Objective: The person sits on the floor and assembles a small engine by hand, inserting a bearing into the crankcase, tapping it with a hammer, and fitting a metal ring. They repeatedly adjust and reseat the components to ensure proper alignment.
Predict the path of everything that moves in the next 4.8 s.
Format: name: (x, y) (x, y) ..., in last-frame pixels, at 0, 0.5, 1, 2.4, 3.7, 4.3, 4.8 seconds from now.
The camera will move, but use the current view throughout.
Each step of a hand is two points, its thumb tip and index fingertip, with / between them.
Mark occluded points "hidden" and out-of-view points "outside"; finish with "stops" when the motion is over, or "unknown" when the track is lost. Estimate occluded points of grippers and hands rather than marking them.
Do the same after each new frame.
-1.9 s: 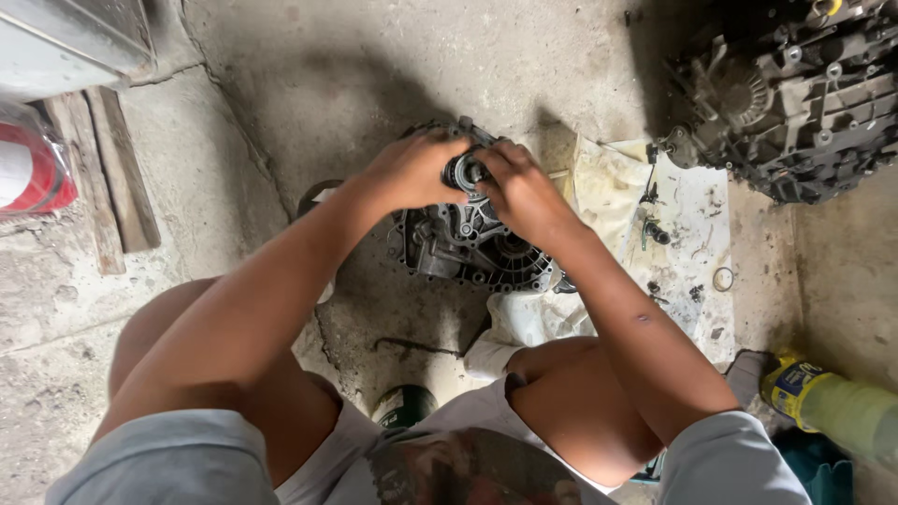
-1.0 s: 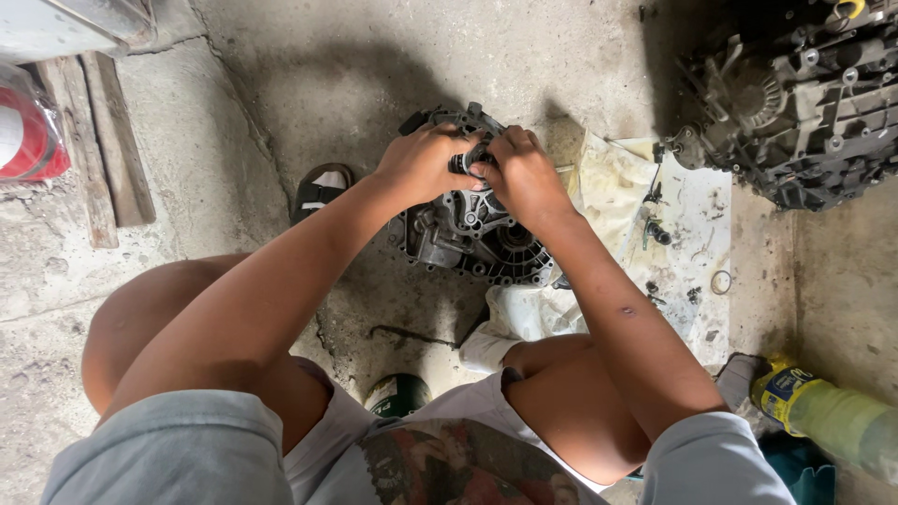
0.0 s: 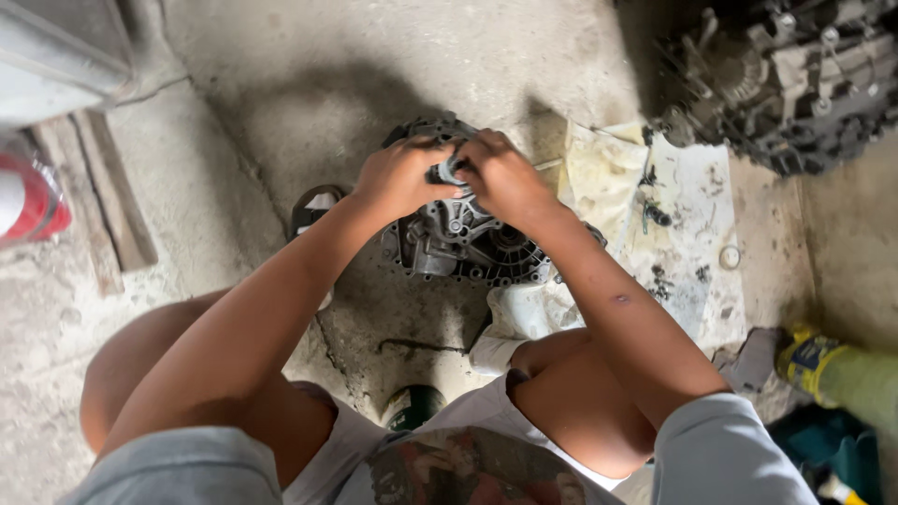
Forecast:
round metal gear with bearing: (449, 171) (444, 163) (437, 162) stops
left hand: (456, 198)/(451, 150) (453, 190)/(442, 145) (451, 189)/(431, 160) (446, 184)/(443, 129) (447, 184)/(442, 130) (445, 186)/(436, 144) (446, 185)/(442, 135)
right hand: (463, 177)/(464, 158) (458, 171)/(461, 142) (471, 172)/(448, 138) (452, 172)/(451, 139) (446, 172)/(465, 143) (455, 173)/(444, 142) (456, 178)/(456, 138)

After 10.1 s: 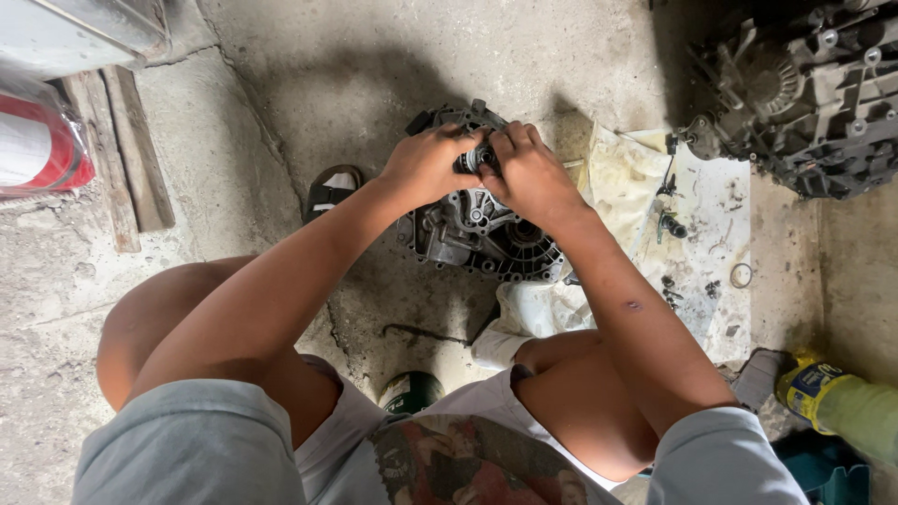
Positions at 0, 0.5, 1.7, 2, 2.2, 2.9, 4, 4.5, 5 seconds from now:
right hand: (485, 172)/(495, 138) (485, 174)/(494, 145) (515, 151)/(519, 131) (514, 159)/(519, 135) (512, 163)/(512, 139) (484, 170)/(491, 134) (483, 169)/(497, 139) (481, 168)/(500, 142) (489, 174)/(495, 131)

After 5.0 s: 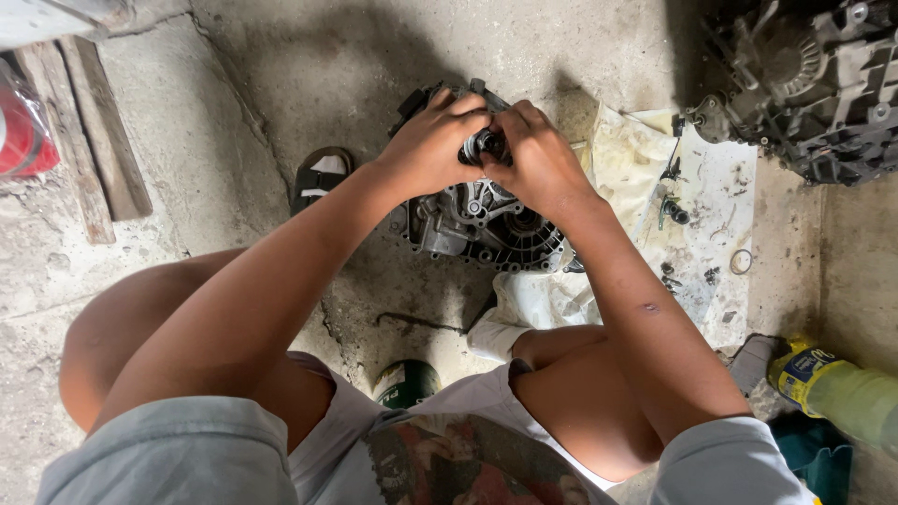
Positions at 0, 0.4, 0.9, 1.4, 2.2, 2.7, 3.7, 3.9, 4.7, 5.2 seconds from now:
round metal gear with bearing: (478, 144) (475, 143) (473, 143) (474, 144) (473, 144) (472, 146) (486, 148) (488, 150) (517, 209) (535, 217)
thin metal pick tool: hidden hidden hidden hidden hidden hidden (562, 117) (581, 121) (667, 244) (730, 238)
left hand: (479, 172)/(481, 124) (480, 170)/(481, 122) (479, 169)/(479, 126) (484, 173)/(484, 125) (482, 171)/(480, 124) (480, 169)/(483, 127) (484, 178)/(492, 121) (497, 177)/(501, 100) (523, 229)/(531, 198) (540, 231)/(564, 185)
right hand: (491, 167)/(499, 119) (495, 174)/(490, 126) (490, 169)/(486, 126) (486, 162)/(496, 131) (488, 162)/(485, 128) (480, 157)/(499, 126) (533, 121)/(539, 106) (590, 120)/(584, 110) (678, 238)/(673, 222) (718, 239)/(726, 216)

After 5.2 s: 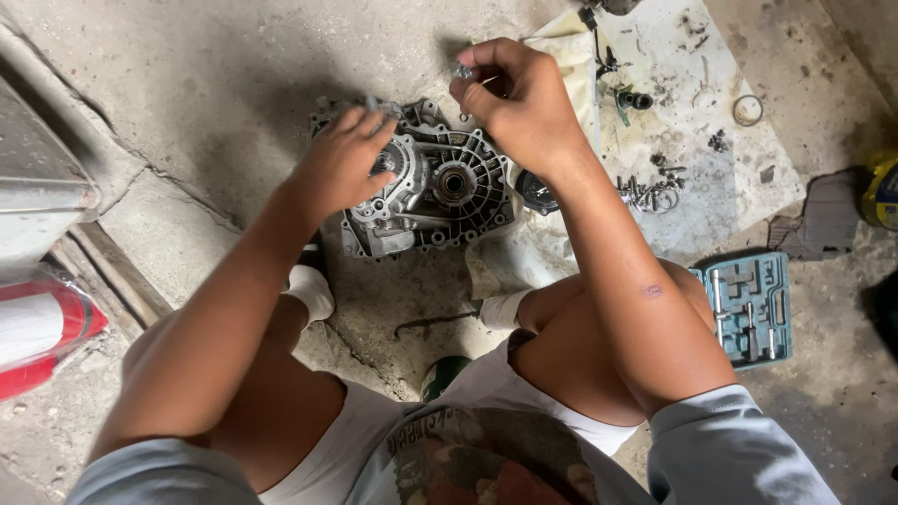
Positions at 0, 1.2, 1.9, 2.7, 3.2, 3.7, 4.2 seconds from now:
round metal gear with bearing: (379, 164) (311, 159) (314, 160) (320, 158) (316, 162) (316, 161) (310, 154)
left hand: (392, 174)/(388, 122) (289, 148)/(275, 103) (292, 151)/(273, 107) (296, 156)/(278, 108) (294, 154)/(278, 108) (292, 153)/(278, 107) (281, 144)/(263, 95)
right hand: (460, 88)/(464, 62) (279, 146)/(267, 112) (281, 146)/(273, 115) (281, 151)/(278, 112) (289, 147)/(276, 120) (280, 143)/(283, 120) (388, 72)/(396, 72)

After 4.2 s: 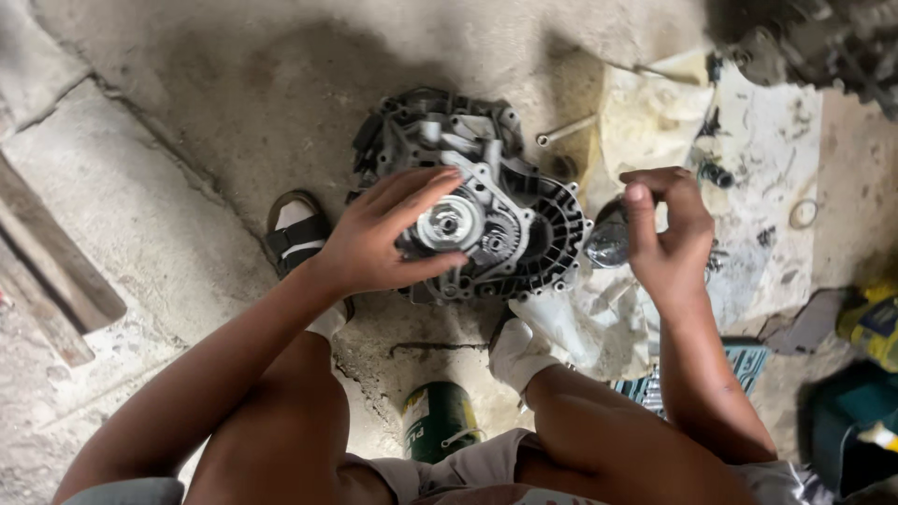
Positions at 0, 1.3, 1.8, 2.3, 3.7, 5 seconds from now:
round metal gear with bearing: (448, 224) (426, 268) (432, 262) (430, 257) (434, 268) (430, 252)
thin metal pick tool: hidden (599, 453) (576, 384) (609, 390) (625, 395) (617, 393)
left hand: (462, 258)/(460, 181) (432, 282)/(411, 251) (441, 265)/(408, 243) (436, 266)/(407, 220) (438, 273)/(408, 250) (412, 253)/(418, 229)
right hand: (632, 188)/(633, 182) (608, 469)/(610, 442) (576, 409)/(592, 391) (619, 410)/(627, 391) (632, 416)/(644, 396) (623, 417)/(635, 396)

